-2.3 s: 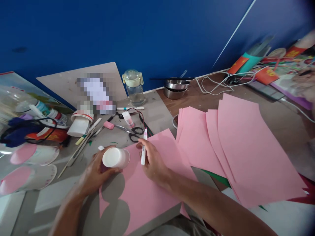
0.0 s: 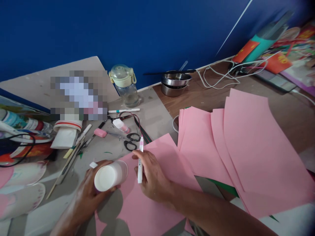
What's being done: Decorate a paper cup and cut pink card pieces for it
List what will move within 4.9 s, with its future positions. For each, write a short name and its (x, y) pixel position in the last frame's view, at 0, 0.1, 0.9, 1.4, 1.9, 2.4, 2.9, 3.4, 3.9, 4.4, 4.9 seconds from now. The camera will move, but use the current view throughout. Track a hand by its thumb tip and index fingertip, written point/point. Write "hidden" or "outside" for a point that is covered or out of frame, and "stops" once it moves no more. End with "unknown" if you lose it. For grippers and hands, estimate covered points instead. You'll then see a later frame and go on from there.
white paper cup: (109, 176) (109, 176) (110, 175) (112, 173) (113, 171) (114, 170) (113, 172) stops
white marker with pink tip: (141, 161) (141, 161) (141, 161) (148, 162) (149, 155) (132, 157) (134, 159) (135, 159) (134, 158) (137, 160) (137, 170)
right hand: (140, 168)/(132, 153) (140, 168)/(132, 153) (140, 168)/(132, 153) (141, 166)/(137, 148) (145, 156)/(140, 148) (124, 162)/(124, 154) (128, 157)/(127, 160) (129, 158)/(127, 162) (128, 158)/(125, 161) (131, 161)/(129, 165) (131, 171)/(134, 179)

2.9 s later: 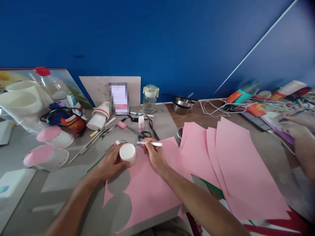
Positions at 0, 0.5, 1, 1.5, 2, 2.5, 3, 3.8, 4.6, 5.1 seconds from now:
white paper cup: (128, 153) (128, 153) (128, 153) (128, 153) (128, 153) (129, 154) (130, 154) (130, 154) (125, 154) (122, 159)
white marker with pink tip: (150, 144) (150, 145) (148, 145) (150, 147) (150, 152) (147, 158) (143, 164) (154, 145) (135, 163) (136, 163)
left hand: (129, 160)/(128, 145) (130, 159)/(128, 146) (130, 159)/(128, 146) (130, 159)/(128, 146) (130, 159)/(128, 146) (129, 162)/(129, 146) (130, 162)/(129, 147) (129, 162)/(129, 147) (126, 162)/(127, 144) (126, 147)/(126, 144)
right hand: (146, 140)/(143, 144) (145, 143)/(142, 146) (143, 144)/(140, 146) (146, 145)/(143, 149) (146, 151)/(147, 158) (142, 157)/(142, 165) (136, 163)/(134, 170) (152, 145)/(146, 143) (133, 164)/(120, 158) (134, 162)/(121, 159)

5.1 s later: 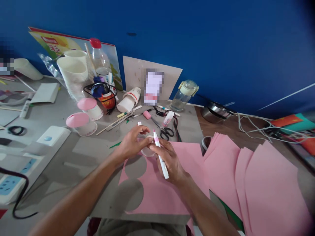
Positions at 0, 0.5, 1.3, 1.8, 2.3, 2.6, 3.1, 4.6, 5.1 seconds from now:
white marker with pink tip: (161, 157) (161, 157) (158, 181) (146, 173) (146, 173) (153, 180) (186, 166) hidden hidden
left hand: (152, 137)/(151, 133) (152, 138)/(152, 131) (151, 140)/(152, 127) (152, 139)/(152, 127) (152, 140)/(152, 126) (152, 140)/(152, 127) (152, 140)/(153, 127) (151, 137)/(157, 117) (152, 137)/(156, 118)
right hand: (158, 154)/(149, 147) (157, 156)/(149, 149) (152, 179)/(144, 173) (141, 171)/(136, 166) (142, 170)/(138, 165) (148, 177)/(143, 172) (181, 162)/(177, 156) unknown

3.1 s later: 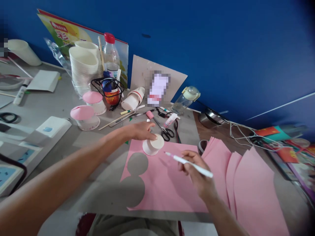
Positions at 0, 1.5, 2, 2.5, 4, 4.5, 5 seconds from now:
white paper cup: (153, 145) (155, 147) (155, 146) (154, 146) (158, 128) (150, 123) (150, 124)
white marker with pink tip: (189, 165) hidden hidden hidden (173, 124) (160, 118) (184, 126)
small white marker cap: (148, 121) hidden hidden hidden (131, 117) (131, 120) (137, 130)
left hand: (156, 138)/(156, 126) (155, 136)/(162, 117) (156, 135)/(161, 118) (156, 135)/(161, 118) (134, 116)/(137, 109) (136, 122)/(132, 113) (136, 130)/(138, 130)

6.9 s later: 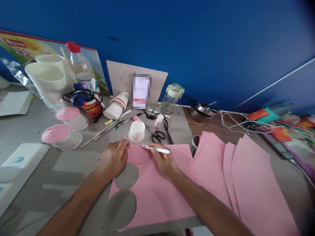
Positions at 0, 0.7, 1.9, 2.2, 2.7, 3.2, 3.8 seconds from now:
white marker with pink tip: (157, 149) (161, 149) (152, 164) (151, 164) (151, 168) stops
small white marker cap: hidden hidden (128, 144) (131, 146) (132, 149) stops
left hand: (125, 148)/(129, 146) (125, 148)/(130, 146) (129, 142)/(132, 141) (133, 144)/(136, 143) (132, 147)/(137, 145) (131, 148)/(135, 147) (136, 150)/(139, 146)
right hand: (152, 148)/(148, 147) (157, 147)/(154, 146) (151, 169)/(144, 159) (150, 169)/(144, 160) (149, 171)/(141, 167) (149, 173)/(140, 172) (148, 172)/(141, 171)

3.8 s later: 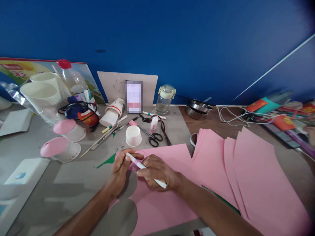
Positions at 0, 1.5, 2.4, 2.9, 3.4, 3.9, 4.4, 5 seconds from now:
white marker with pink tip: (148, 172) (166, 132) stops
small white marker cap: (130, 156) (166, 122) stops
black-handled scissors: (152, 137) (152, 138) (152, 138) (171, 138) (169, 150) (177, 145) (162, 143) (173, 128)
pink card sheet with circular cutouts: (155, 195) (153, 192) (153, 194) (154, 198) (143, 173) (124, 160) (114, 139) (130, 143)
left hand: (131, 155)/(135, 151) (120, 156)/(119, 159) (125, 158)/(123, 144) (127, 162)/(128, 154) (113, 154)/(112, 148) (86, 158)/(83, 149) (100, 155)/(104, 149) (113, 150)/(116, 144)
right hand: (144, 176)/(138, 176) (161, 140)/(158, 136) (158, 143)/(155, 137) (174, 146)/(166, 138) (167, 168)/(160, 150) (177, 157)/(169, 144) (166, 150)/(153, 143) (167, 132)/(164, 125)

